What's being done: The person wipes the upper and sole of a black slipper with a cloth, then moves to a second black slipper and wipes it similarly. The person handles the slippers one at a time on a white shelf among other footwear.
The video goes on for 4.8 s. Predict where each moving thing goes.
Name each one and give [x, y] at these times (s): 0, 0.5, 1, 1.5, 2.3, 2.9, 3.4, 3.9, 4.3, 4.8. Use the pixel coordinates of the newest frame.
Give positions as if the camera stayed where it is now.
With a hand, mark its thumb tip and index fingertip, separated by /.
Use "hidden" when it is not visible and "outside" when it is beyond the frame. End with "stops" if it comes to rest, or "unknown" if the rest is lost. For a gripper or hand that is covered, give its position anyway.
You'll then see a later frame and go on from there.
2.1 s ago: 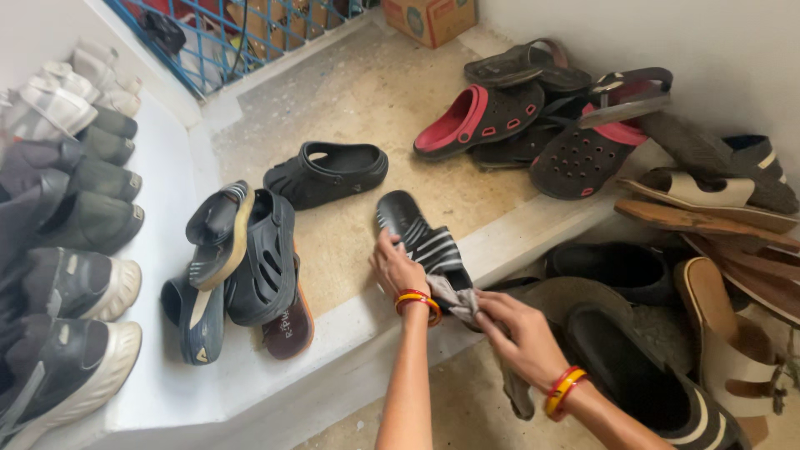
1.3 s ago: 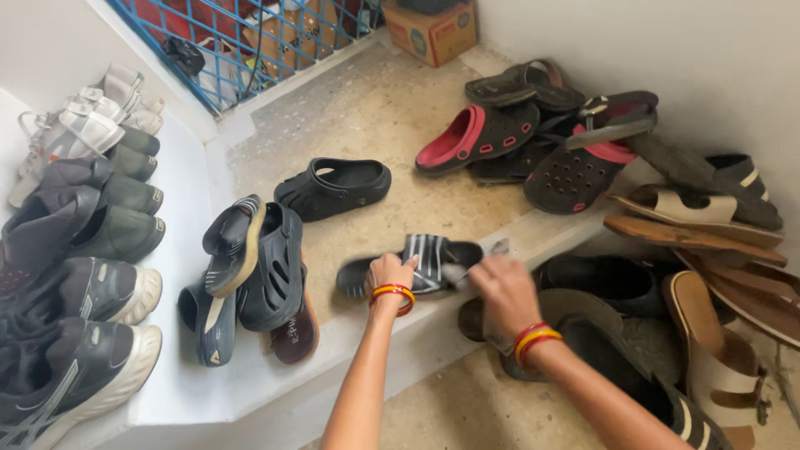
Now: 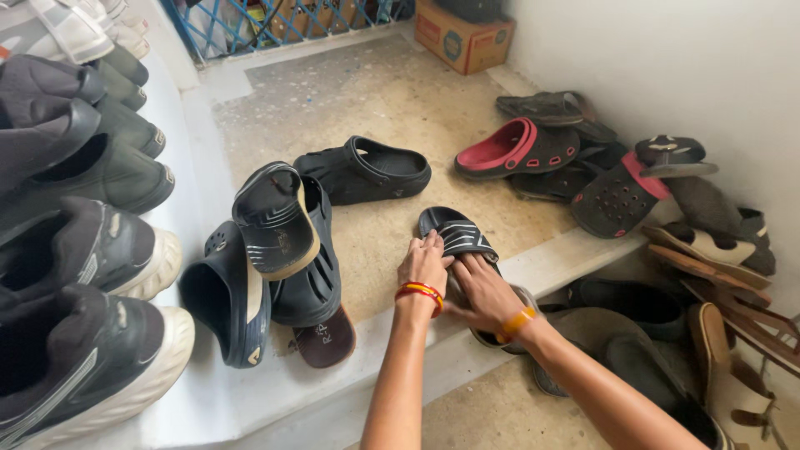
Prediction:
black slide slipper with white stripes: [468, 262] [460, 262] [453, 246] [474, 271] [466, 267] [468, 270] [460, 267] [463, 268] [469, 269] [468, 260]
grey cloth: [498, 312] [483, 288] [454, 288] [543, 286] [487, 247] [470, 231] [490, 235] [513, 290] [455, 241] [456, 256]
left hand: [446, 255]/[438, 235] [442, 249]/[431, 233] [437, 258]/[422, 237] [507, 281]/[462, 222] [492, 277]/[445, 246] [492, 280]/[420, 241] [490, 275]/[418, 242] [489, 272]/[414, 239] [477, 271]/[400, 251] [464, 274]/[392, 251]
right hand: [445, 309]/[454, 268] [489, 330]/[488, 284] [448, 270]/[444, 266] [562, 271]/[540, 238] [500, 246]/[488, 238] [488, 276]/[462, 249] [487, 227]/[478, 199] [504, 296]/[495, 271] [456, 269]/[444, 244] [466, 293]/[446, 283]

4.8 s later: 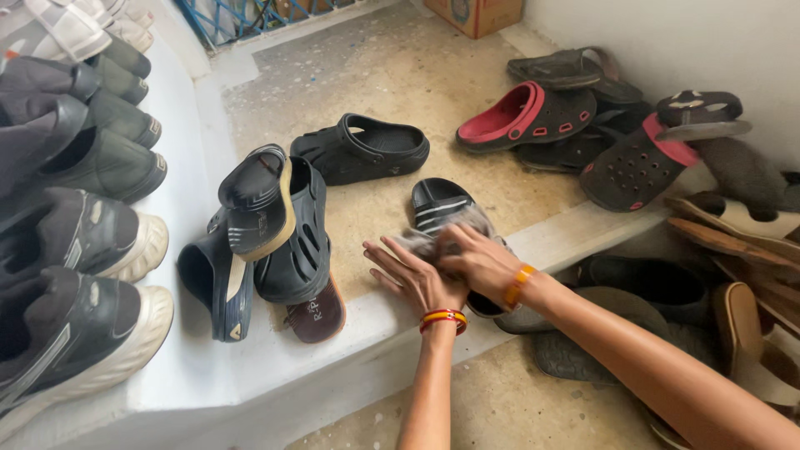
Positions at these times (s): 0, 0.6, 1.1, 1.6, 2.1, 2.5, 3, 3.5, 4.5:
black slide slipper with white stripes: [460, 241] [455, 233] [460, 221] [460, 231] [458, 217] [462, 234] [457, 216] [472, 220] [466, 216]
grey cloth: [448, 238] [485, 253] [494, 240] [493, 280] [514, 236] [524, 303] [498, 232] [556, 243] [525, 215]
left hand: [458, 255]/[377, 235] [425, 222]/[411, 199] [447, 217]/[420, 199] [443, 220]/[431, 189] [438, 219]/[427, 199] [443, 230]/[420, 200] [477, 244]/[425, 187] [484, 246]/[428, 223] [461, 242]/[421, 219]
right hand: [459, 275]/[437, 266] [464, 269]/[448, 238] [469, 271]/[452, 238] [480, 287]/[465, 252] [475, 247]/[467, 220] [528, 251]/[531, 225] [502, 224]/[482, 187] [556, 264]/[556, 219] [534, 188]/[546, 153]

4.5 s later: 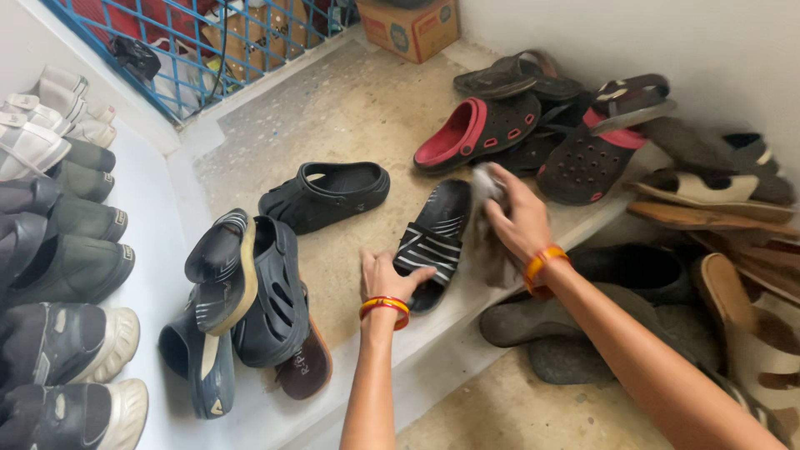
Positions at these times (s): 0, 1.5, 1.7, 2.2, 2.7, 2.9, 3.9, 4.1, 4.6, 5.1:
black slide slipper with white stripes: [435, 243] [450, 240] [451, 247] [442, 233] [447, 246] [445, 247] [454, 239] [452, 240] [449, 239] [449, 250]
grey cloth: [490, 231] [472, 286] [523, 327] [438, 271] [491, 307] [499, 246] [427, 296] [441, 307] [424, 300] [464, 351]
left hand: [433, 269]/[394, 252] [445, 296]/[398, 249] [452, 307]/[399, 254] [404, 297]/[335, 267] [429, 303]/[404, 269] [431, 304]/[405, 276] [411, 300]/[397, 281] [408, 292]/[400, 291] [398, 293]/[397, 281] [423, 306]/[398, 303]
right hand: [492, 205]/[497, 170] [473, 278]/[448, 264] [510, 301]/[484, 290] [410, 291]/[385, 275] [472, 318]/[440, 307] [487, 228]/[472, 214] [422, 295]/[405, 277] [428, 319]/[418, 303] [411, 289]/[412, 280] [452, 324]/[447, 304]

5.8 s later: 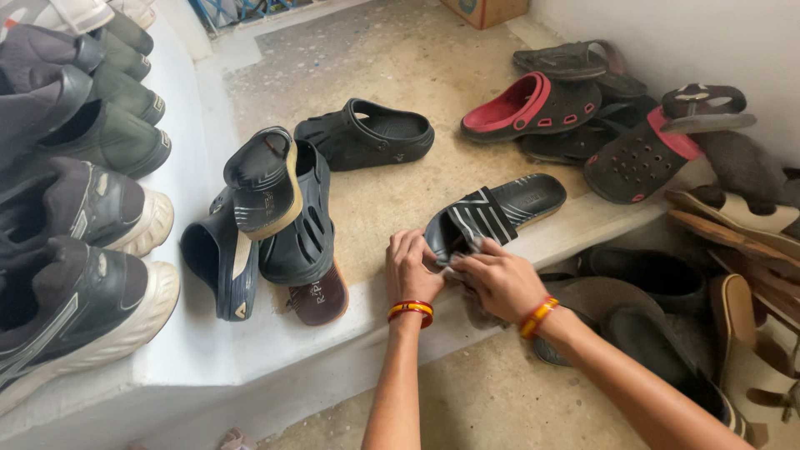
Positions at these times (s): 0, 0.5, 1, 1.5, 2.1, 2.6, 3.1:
black slide slipper with white stripes: [494, 216] [488, 220] [495, 220] [499, 210] [496, 216] [498, 216] [504, 200]
grey cloth: [479, 288] [518, 220] [557, 221] [457, 229] [467, 254] [495, 252] [565, 249]
left hand: [444, 265]/[430, 257] [466, 267]/[436, 255] [462, 268]/[437, 256] [447, 258]/[434, 240] [448, 263]/[424, 227] [441, 261]/[417, 211] [483, 235]/[452, 222]
right hand: [473, 282]/[458, 267] [513, 213]/[504, 188] [574, 226]/[549, 196] [470, 221]/[451, 191] [472, 216]/[452, 193] [476, 284]/[443, 275] [586, 224]/[573, 193]

